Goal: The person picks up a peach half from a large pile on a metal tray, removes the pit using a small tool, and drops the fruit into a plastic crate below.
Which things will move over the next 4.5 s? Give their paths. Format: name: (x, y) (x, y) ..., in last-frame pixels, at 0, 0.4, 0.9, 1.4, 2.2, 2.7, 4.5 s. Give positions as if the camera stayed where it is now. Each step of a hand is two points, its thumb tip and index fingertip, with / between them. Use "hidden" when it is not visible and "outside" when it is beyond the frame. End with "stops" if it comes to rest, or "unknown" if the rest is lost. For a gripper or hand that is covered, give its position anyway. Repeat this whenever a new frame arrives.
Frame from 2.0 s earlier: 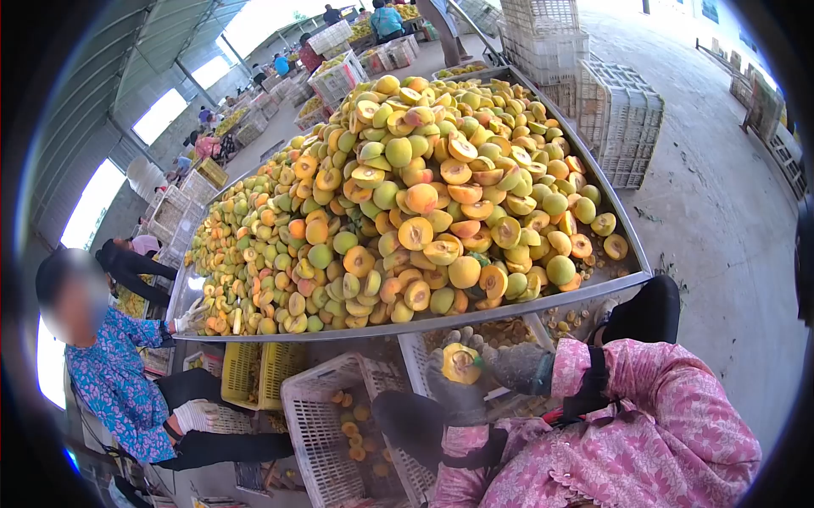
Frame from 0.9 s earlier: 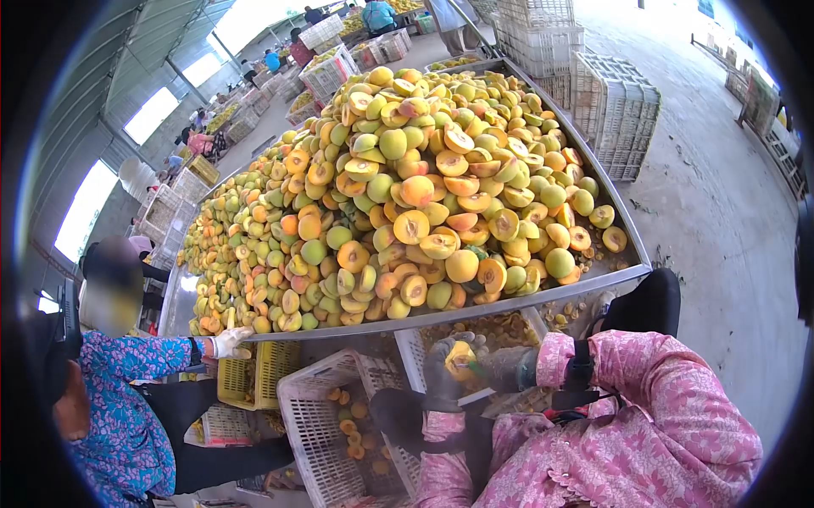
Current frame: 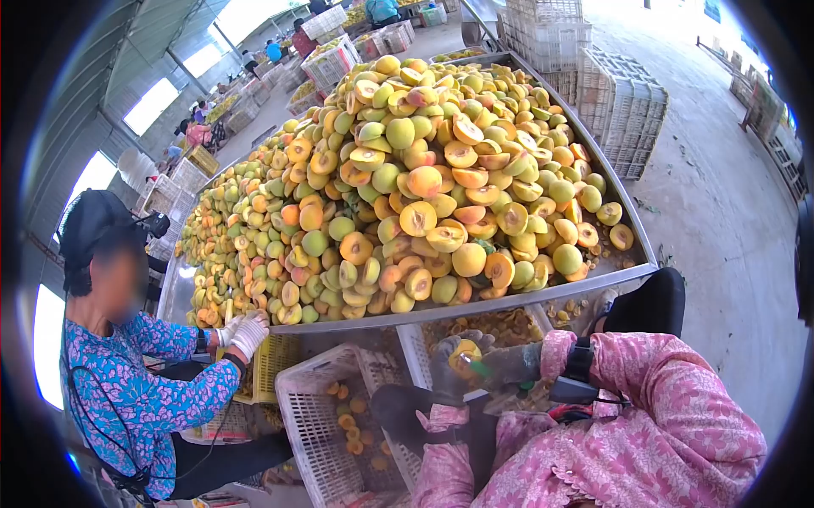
green-handled pitting tool: (477, 366) (486, 373) (491, 359) (494, 364) (489, 374) hidden (600, 249)
yellow peach half: (464, 357) (478, 366) (462, 354) (469, 362) (478, 364) hidden hidden
left hand: (450, 338)/(471, 333) (465, 342)/(485, 340) (441, 342)/(463, 329) (447, 348)/(469, 334) (459, 347)/(480, 338) (475, 234)/(462, 232) (496, 300)/(486, 293)
right hand: (489, 389)/(485, 385) (492, 390)/(481, 381) (493, 376)/(482, 371) (500, 373)/(498, 359) (512, 388)/(502, 373) (580, 350)/(588, 349) (598, 265)/(593, 254)

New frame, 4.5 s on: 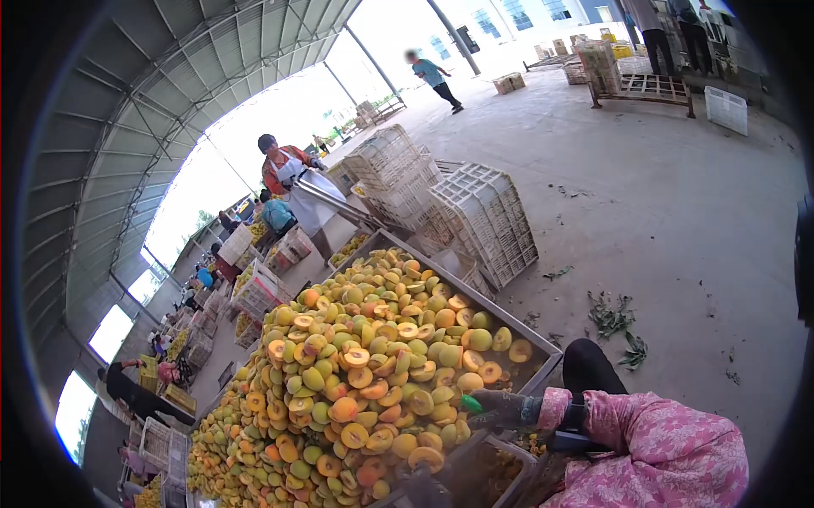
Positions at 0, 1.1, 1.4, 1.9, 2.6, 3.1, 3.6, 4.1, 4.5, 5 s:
green-handled pitting tool: (471, 404) (509, 317) (546, 166) (483, 404) (463, 459) (466, 461) (471, 467) (470, 471) (487, 474) (482, 471)
yellow-orange peach half: hidden (450, 479) (449, 478) (435, 463) (436, 463) (442, 465) (451, 465) (456, 461) (448, 467) outside
left hand: (426, 468)/(416, 467) (447, 438)/(444, 431) (446, 438)/(441, 432) (442, 453)/(427, 443) (452, 455)/(429, 449) (430, 460)/(431, 444) (430, 457)/(440, 448) (444, 453)/(449, 445) (422, 462)/(439, 445) outside/(377, 506)
right hand: (471, 419)/(469, 408) (512, 328)/(509, 318) (542, 207)/(542, 197) (492, 410)/(488, 411) (466, 469)/(450, 445) (472, 468)/(468, 459) (471, 472)/(471, 472) (474, 485)/(477, 487) (492, 482)/(488, 485) (490, 479)/(485, 478)

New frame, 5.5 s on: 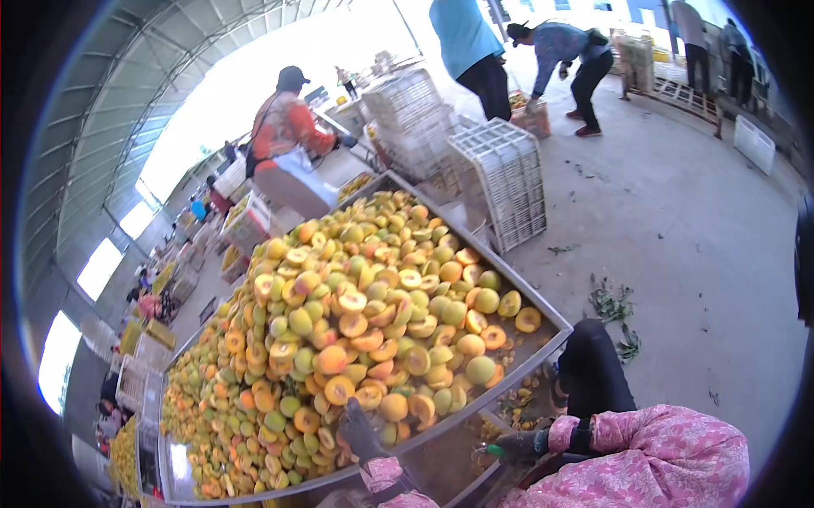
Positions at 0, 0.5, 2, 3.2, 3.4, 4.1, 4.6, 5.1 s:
green-handled pitting tool: (492, 450) (508, 420) (450, 458) (451, 468) (440, 475) (456, 473) (455, 460) (475, 459)
yellow-orange peach half: hidden (359, 452) (421, 463) (427, 464) (424, 463) (444, 459) (406, 489) outside
left hand: (354, 404)/(353, 406) (363, 434)/(372, 422) (392, 463)/(407, 439) (405, 455)/(423, 443) (399, 456)/(416, 443) (423, 451)/(439, 440) (385, 485)/(399, 468) outside
right hand: (500, 452)/(500, 457) (511, 427)/(511, 429) (459, 473)/(446, 453) (447, 466)/(446, 471) (446, 489)/(443, 490) (457, 484)/(457, 487) (459, 472)/(456, 474) (474, 461)/(478, 468)

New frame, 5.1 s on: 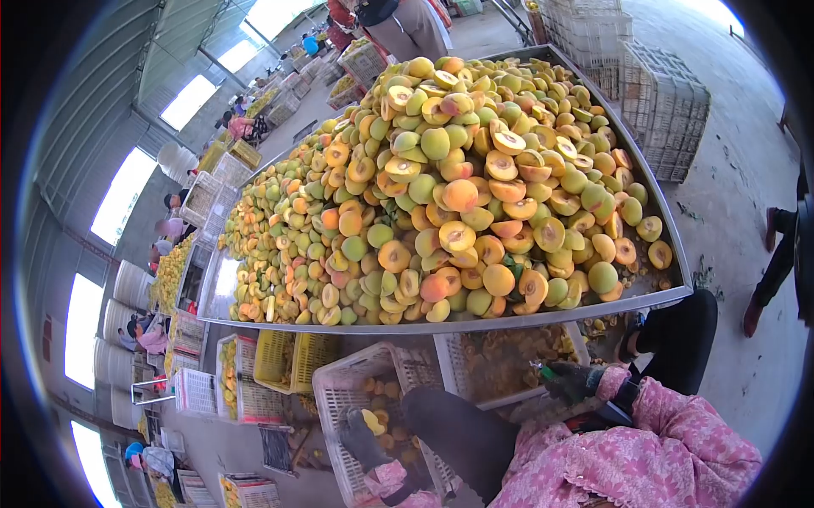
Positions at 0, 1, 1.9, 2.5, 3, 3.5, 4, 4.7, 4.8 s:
green-handled pitting tool: (546, 371) (553, 349) (531, 361) (537, 367) (545, 364) (560, 369) (579, 352) (565, 325) (561, 325)
red-blushed peach half: (435, 287) (494, 340) (518, 350) (520, 342) (475, 358) hidden hidden hidden hidden
orange peach half: (499, 279) (499, 279) (499, 279) (499, 279) (499, 279) (499, 279) (491, 320) (540, 345) (541, 348)
left hand: (358, 406)/(356, 397) (463, 326)/(498, 310) (503, 328)/(519, 329) (498, 320)/(519, 319) (452, 351)/(466, 335) (463, 309)/(457, 301) (474, 319)/(487, 297) (541, 356)/(537, 333) (546, 358)/(541, 336)
right hand: (545, 373)/(542, 381) (557, 365)/(552, 360) (549, 371)/(539, 342) (542, 387)/(534, 392) (546, 378)/(546, 370) (561, 377)/(556, 369) (583, 368)/(572, 359) (557, 351)/(555, 333) (554, 352)/(557, 326)

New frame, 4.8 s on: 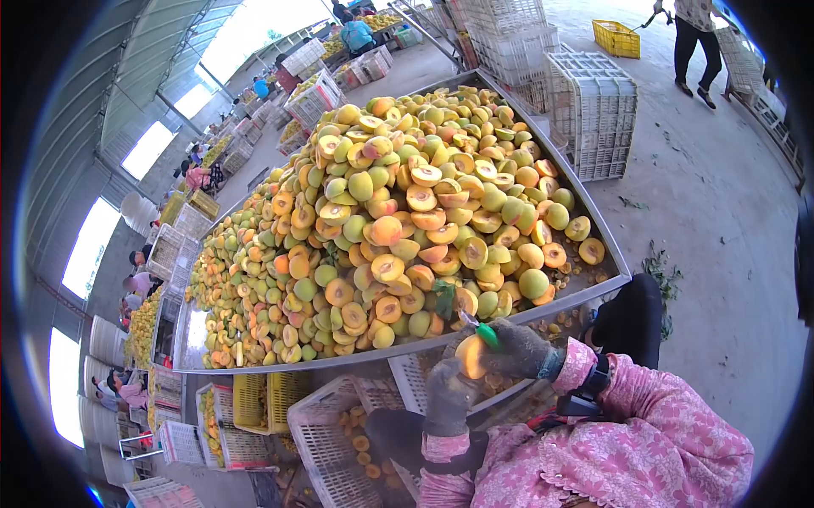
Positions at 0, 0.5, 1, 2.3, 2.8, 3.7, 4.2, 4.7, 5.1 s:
green-handled pitting tool: (486, 333) (488, 363) (478, 363) (474, 370) (482, 378) (489, 377) (486, 376) (487, 379) (490, 382)
orange peach half: (471, 356) (457, 360) (456, 361) (455, 359) (465, 368) (472, 372) (470, 368) (474, 369) (479, 367)
left hand: (477, 364)/(468, 345) (441, 349)/(454, 326) (458, 349)/(454, 332) (444, 345)/(461, 337) (463, 354)/(476, 348) (483, 366)/(483, 356) (458, 352)/(472, 344) (480, 361)/(479, 351) (466, 353)/(477, 347)
right hand: (483, 358)/(483, 334) (495, 382)/(482, 362) (489, 378)/(480, 362) (480, 387)/(469, 387) (492, 398)/(493, 397) (490, 387)/(493, 386) (493, 391)/(492, 388) (489, 388)/(485, 390) (491, 392)/(482, 389)

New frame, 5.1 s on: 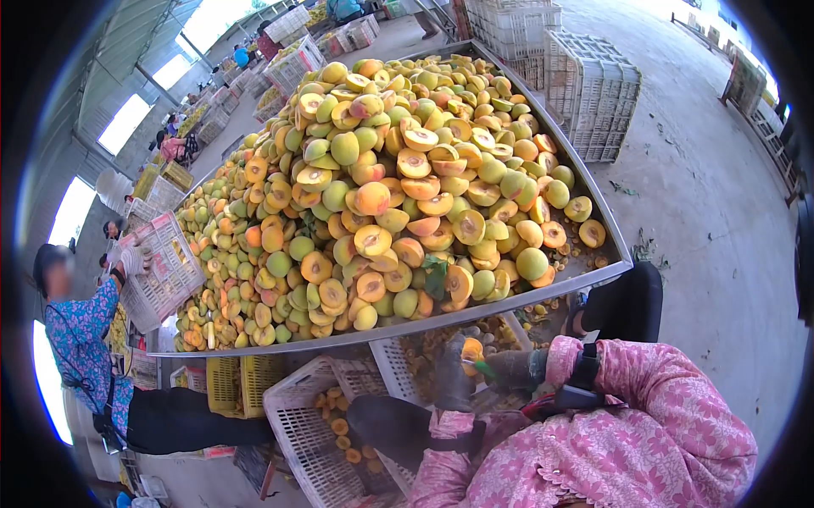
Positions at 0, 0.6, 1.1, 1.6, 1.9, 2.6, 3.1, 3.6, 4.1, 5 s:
green-handled pitting tool: (483, 368) (484, 366) (478, 349) (487, 364) (470, 384) (477, 399) (502, 365) (528, 354) (521, 345) (477, 359)
orange peach half: (472, 353) (466, 352) (419, 378) (428, 381) (442, 381) (416, 383) hidden hidden hidden hidden
orange peach half: hidden hidden hidden hidden hidden hidden hidden hidden (389, 338) (446, 359)
left hand: (459, 338)/(469, 330) (450, 345)/(466, 336) (396, 379)/(409, 357) (400, 373)/(417, 355) (416, 367)/(434, 350) (390, 371)/(406, 355) (324, 409)/(318, 402) (382, 278)/(362, 274) (373, 329)/(384, 308) (427, 346)/(447, 323)
right hand: (485, 380)/(474, 375) (484, 379)/(475, 382) (492, 364)/(484, 356) (492, 384)/(489, 372) (478, 398)/(466, 379) (479, 410)/(465, 402) (510, 381)/(506, 371) (530, 363)/(531, 358) (528, 356)/(520, 354) (484, 374)/(467, 354)

